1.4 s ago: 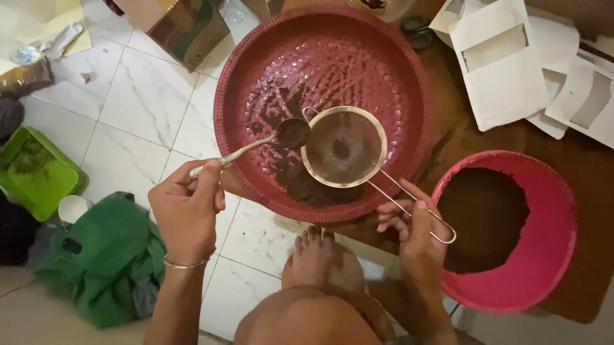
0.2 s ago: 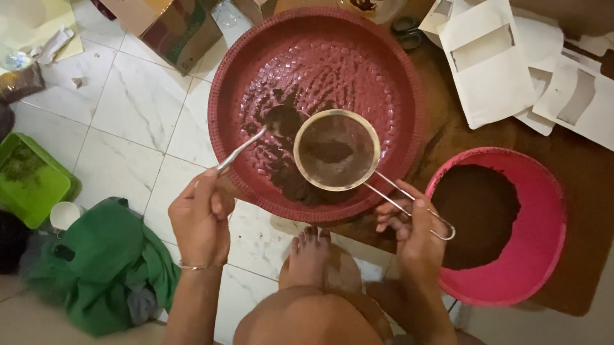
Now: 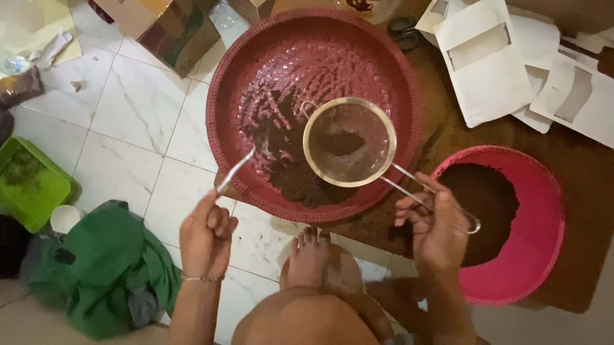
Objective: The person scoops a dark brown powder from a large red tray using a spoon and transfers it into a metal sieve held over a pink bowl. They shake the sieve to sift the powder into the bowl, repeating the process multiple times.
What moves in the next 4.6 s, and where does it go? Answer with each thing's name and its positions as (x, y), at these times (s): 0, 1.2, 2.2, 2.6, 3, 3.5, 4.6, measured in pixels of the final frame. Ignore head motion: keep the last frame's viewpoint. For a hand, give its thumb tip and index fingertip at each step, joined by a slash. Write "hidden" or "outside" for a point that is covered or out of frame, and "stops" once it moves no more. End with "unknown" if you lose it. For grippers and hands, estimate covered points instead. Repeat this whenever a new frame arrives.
metal mesh sieve with wire handle: (350, 143) outside outside outside outside (601, 207) outside
metal spoon: (248, 158) (404, 235) hidden hidden hidden hidden hidden
left hand: (212, 194)/(217, 214) (581, 163)/outside (607, 172)/outside (608, 185)/outside (590, 171)/outside (550, 171)/(605, 52) (546, 190)/outside
right hand: (446, 193)/(421, 175) outside outside outside outside outside outside

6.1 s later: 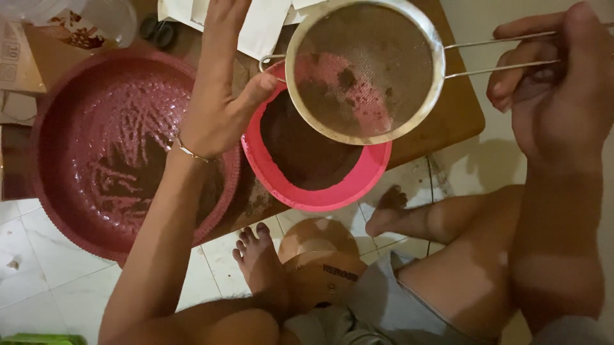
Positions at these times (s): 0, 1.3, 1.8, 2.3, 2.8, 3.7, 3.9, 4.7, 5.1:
metal mesh sieve with wire handle: (366, 70) (362, 70) (357, 90) (355, 62) (333, 50) (239, 189) (232, 178) (187, 173) (159, 193)
metal spoon: hidden hidden hidden hidden hidden (131, 244) (103, 235) (125, 230) (141, 219)
left hand: (283, 77)/outside (282, 94)/outside (288, 77)/outside (286, 97)/outside (196, 120)/(133, 54) (114, 281)/(128, 294) (90, 267)/(111, 284) (110, 265)/(125, 278) (123, 263)/(140, 272)
right hand: (588, 14)/(514, 31) (552, 22)/(493, 38) (536, 25)/(480, 44) (529, 18)/(474, 32) (486, 18)/(443, 18) (314, 119)/(292, 135) (302, 111)/(283, 127) (254, 144)/(238, 142) (228, 167)/(212, 162)

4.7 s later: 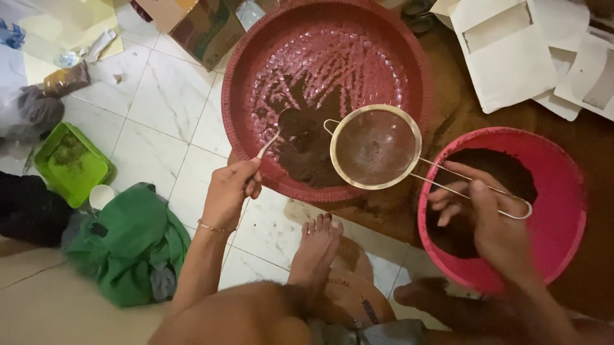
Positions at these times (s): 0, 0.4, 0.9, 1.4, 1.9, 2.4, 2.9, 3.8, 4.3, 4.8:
metal mesh sieve with wire handle: (377, 148) (347, 146) (346, 143) (356, 147) (455, 155) (582, 178) outside outside outside outside
metal spoon: (272, 140) (302, 146) (312, 153) (265, 134) (291, 168) stops
left hand: (254, 161)/(257, 181) (284, 176)/(285, 192) (291, 181)/(281, 206) (247, 163)/(253, 184) (249, 195)/(254, 196) (423, 243)/(408, 203) (599, 219)/(606, 145) outside/(564, 155) (612, 163)/(554, 154) (580, 158)/(531, 152)
right hand: (475, 182)/(448, 163) (434, 179)/(413, 160) (437, 172)/(413, 154) (461, 171)/(430, 158) outside/(604, 172) outside outside outside outside outside

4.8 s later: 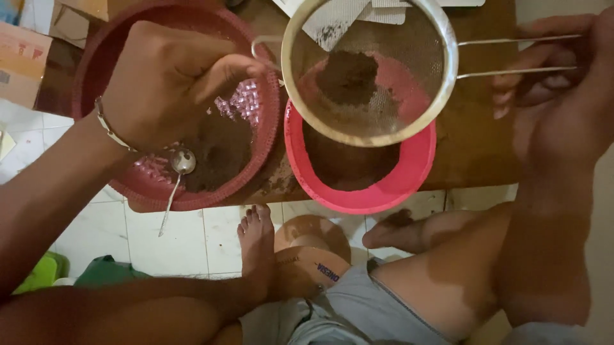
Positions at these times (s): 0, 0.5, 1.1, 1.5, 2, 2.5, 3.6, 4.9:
metal mesh sieve with wire handle: (371, 61) (358, 65) (349, 72) (345, 73) (342, 56) (341, 71) (348, 70) (353, 64)
left hand: (260, 69)/(242, 82) (250, 79)/(235, 80) (244, 78)/(228, 76) (244, 88)/(198, 92) (233, 80)/(213, 82) (242, 83)/(181, 90) (231, 80)/(200, 88) (245, 104)/(192, 100)
right hand: outside/(539, 28) (605, 24)/(522, 28) (584, 23)/(510, 27) (577, 25)/(504, 34) (576, 26)/(503, 25) (571, 33)/(501, 33) (579, 37)/(509, 33) (575, 55)/(510, 31)

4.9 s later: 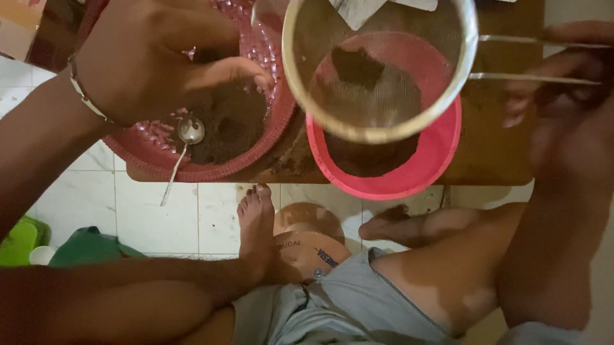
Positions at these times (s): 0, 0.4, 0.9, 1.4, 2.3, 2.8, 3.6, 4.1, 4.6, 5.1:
metal mesh sieve with wire handle: (381, 50) (384, 42) (394, 56) (406, 79) (407, 85) (410, 64) (252, 145) (234, 130) (211, 104) (217, 99)
metal spoon: (181, 157) (181, 157) (181, 157) (181, 157) (181, 157) (181, 157) (122, 163) (48, 136) (90, 109) (141, 154)
left hand: (265, 83)/(208, 73) (262, 77)/(207, 67) (268, 70)/(236, 63) (287, 92)/(229, 74) (305, 93)/(269, 79) (135, 192)/(151, 166) (151, 181)/(180, 196) (127, 168)/(131, 191) (146, 140)/(143, 141) (185, 186)/(188, 201)
right hand: outside/(560, 25) outside/(571, 28) outside/(580, 35) outside/(604, 53) outside/(596, 71) outside/(574, 72) (327, 204)/(319, 173) (299, 166)/(296, 148) (286, 129)/(277, 115) (297, 125)/(285, 112)

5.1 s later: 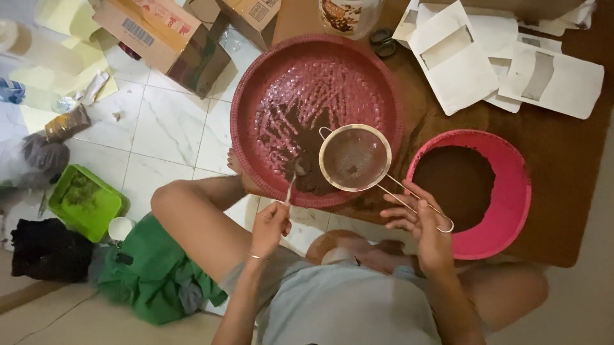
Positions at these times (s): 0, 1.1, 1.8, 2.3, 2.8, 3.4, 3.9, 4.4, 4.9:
metal mesh sieve with wire handle: (356, 158) (340, 158) (348, 159) (332, 158) (350, 160) (369, 158) stops
metal spoon: (292, 185) (252, 124) (282, 160) (301, 172) (250, 156) (258, 165) (268, 165) (278, 164) (254, 150)
left hand: (285, 207)/(286, 220) (253, 147)/(248, 159) (276, 185)/(275, 200) (293, 197)/(278, 212) (251, 175)/(251, 194) (259, 188)/(254, 197) (266, 192)/(259, 207) (270, 194)/(264, 198) (255, 174)/(245, 181)
right hand: (425, 201)/(406, 183) (403, 193)/(386, 177) (409, 198)/(392, 182) (393, 196)/(376, 179) (419, 201)/(400, 184) (443, 208)/(422, 186) (442, 206)/(420, 185) (442, 212)/(421, 190) (442, 207)/(419, 187)

